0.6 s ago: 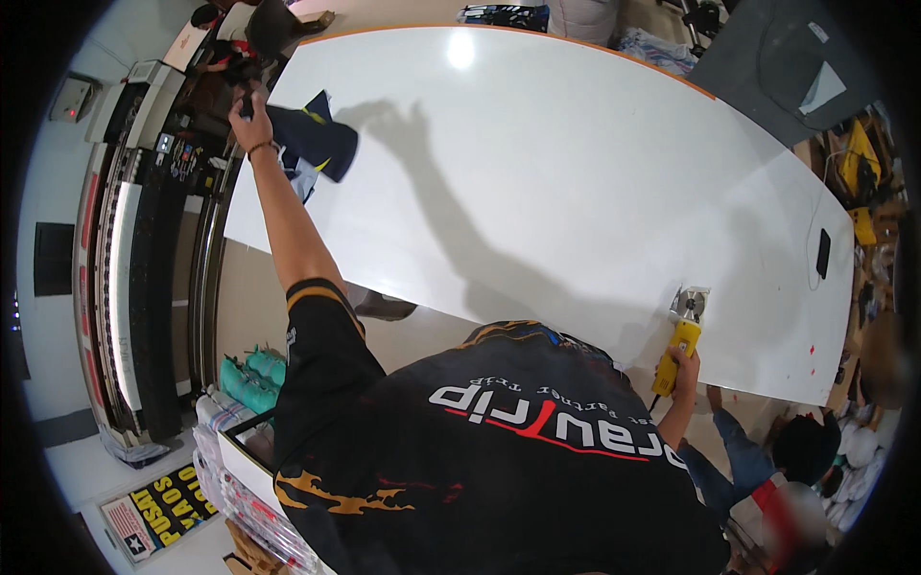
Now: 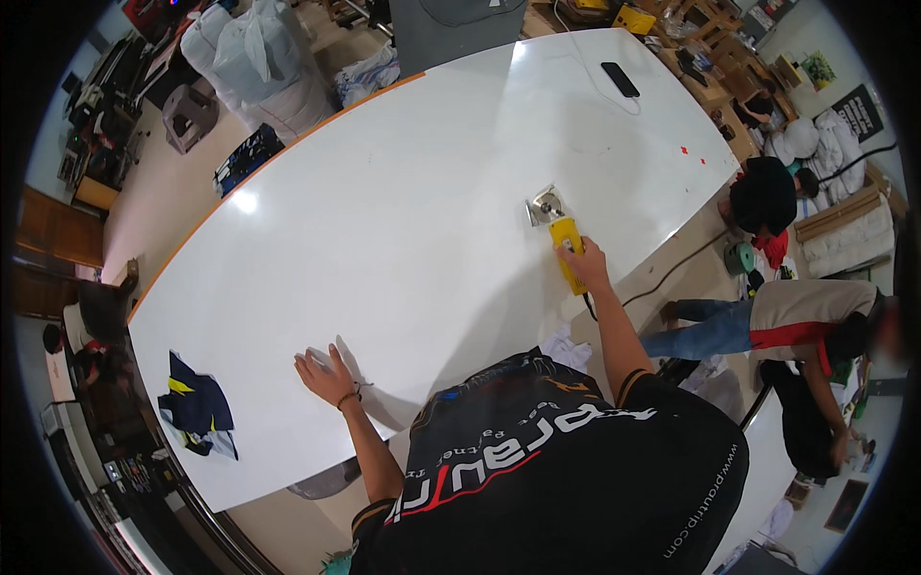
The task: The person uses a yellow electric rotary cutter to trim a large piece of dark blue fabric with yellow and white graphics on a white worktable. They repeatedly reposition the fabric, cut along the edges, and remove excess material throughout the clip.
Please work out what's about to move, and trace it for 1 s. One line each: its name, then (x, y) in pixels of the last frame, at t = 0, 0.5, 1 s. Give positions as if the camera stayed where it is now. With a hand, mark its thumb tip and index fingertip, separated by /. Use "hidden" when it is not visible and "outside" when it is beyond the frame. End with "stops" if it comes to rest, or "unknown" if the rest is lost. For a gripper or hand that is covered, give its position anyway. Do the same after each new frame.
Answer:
yellow electric rotary cutter: (563, 239) (558, 146) (566, 151)
left hand: (330, 348)/(306, 351) (332, 351)/(303, 354) (353, 349)/(309, 341)
right hand: (556, 249)/(572, 247) (544, 163)/(569, 153) (494, 254)/(508, 220)

